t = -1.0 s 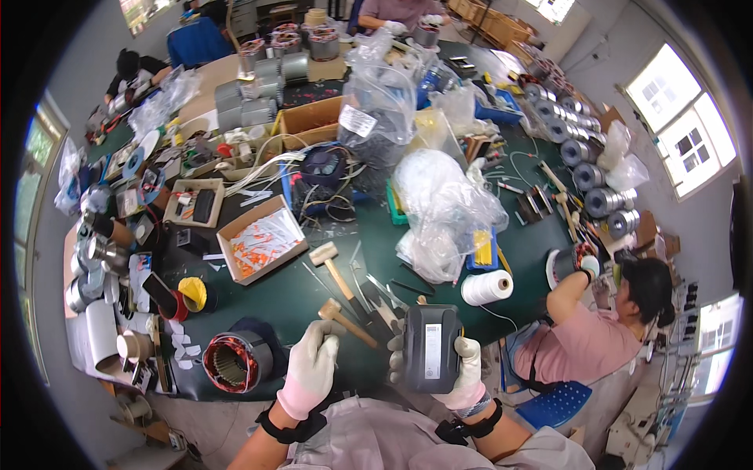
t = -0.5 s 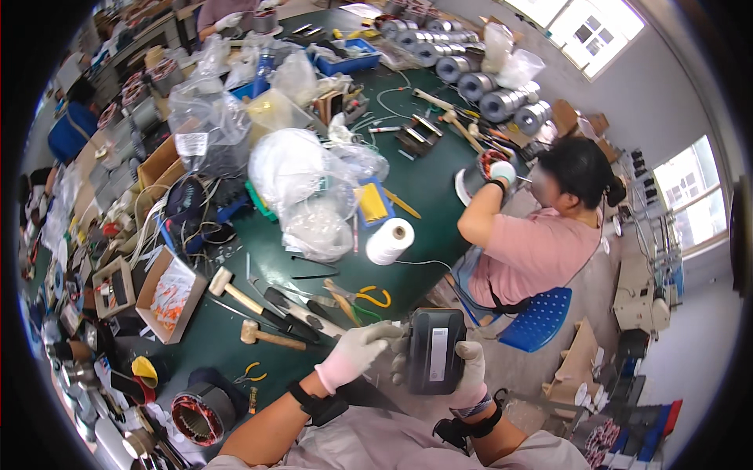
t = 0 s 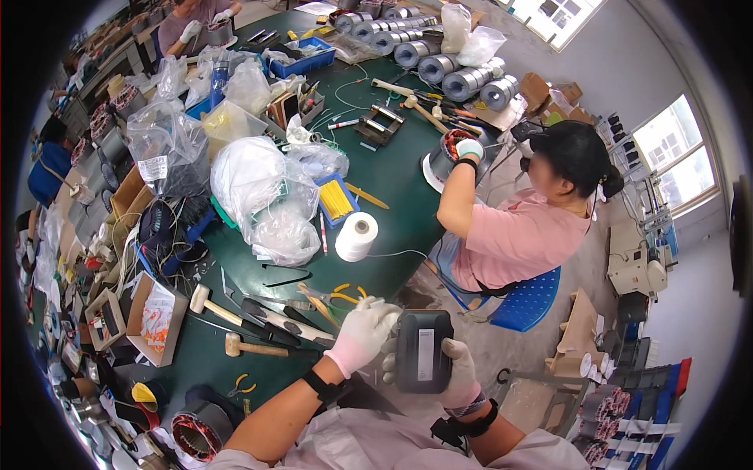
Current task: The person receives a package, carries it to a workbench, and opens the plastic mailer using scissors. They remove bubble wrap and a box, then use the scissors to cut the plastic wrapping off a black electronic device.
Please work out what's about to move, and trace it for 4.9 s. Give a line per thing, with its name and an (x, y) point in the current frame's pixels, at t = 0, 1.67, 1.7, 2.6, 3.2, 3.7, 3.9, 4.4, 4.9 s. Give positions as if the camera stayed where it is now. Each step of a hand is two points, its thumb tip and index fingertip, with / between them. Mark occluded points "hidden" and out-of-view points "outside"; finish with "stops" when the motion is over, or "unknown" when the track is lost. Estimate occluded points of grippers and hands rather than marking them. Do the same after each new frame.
black memory card case with orange trim: (424, 351) (403, 328) (393, 328) (273, 361) (251, 361) (236, 364) stops
left hand: (396, 320)/(399, 309) (388, 346)/(381, 336) (392, 352)/(382, 342) (251, 377)/(250, 361) (238, 382)/(241, 371) (233, 387)/(235, 385) (219, 388)/(222, 387) (200, 387)/(207, 386) (204, 390)/(209, 383)
right hand: (453, 336)/(395, 333) (392, 348)/(420, 306) (381, 351)/(411, 305) (279, 360)/(279, 332) (255, 355)/(258, 330) (244, 388)/(241, 343) (248, 363)/(236, 336) (271, 334)/(252, 341) (279, 333)/(251, 342)

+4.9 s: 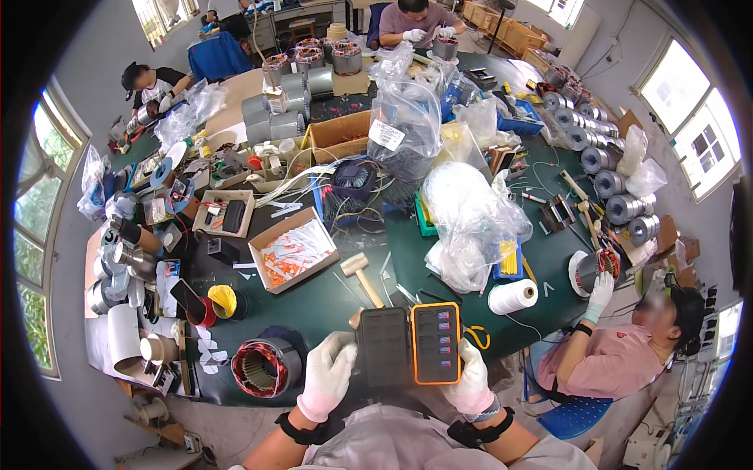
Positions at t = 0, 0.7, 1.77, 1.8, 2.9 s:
black memory card case with orange trim: (412, 344) (412, 349) (414, 347) (414, 346) (366, 336)
left hand: (351, 347)/(358, 344) (357, 357)/(362, 347) (364, 348)/(369, 344) (364, 348)/(369, 344) (296, 341)/(285, 319)
right hand: (465, 339)/(438, 334) (474, 337)/(437, 330) (464, 337)/(438, 330) (464, 337)/(438, 330) (397, 332)/(386, 322)

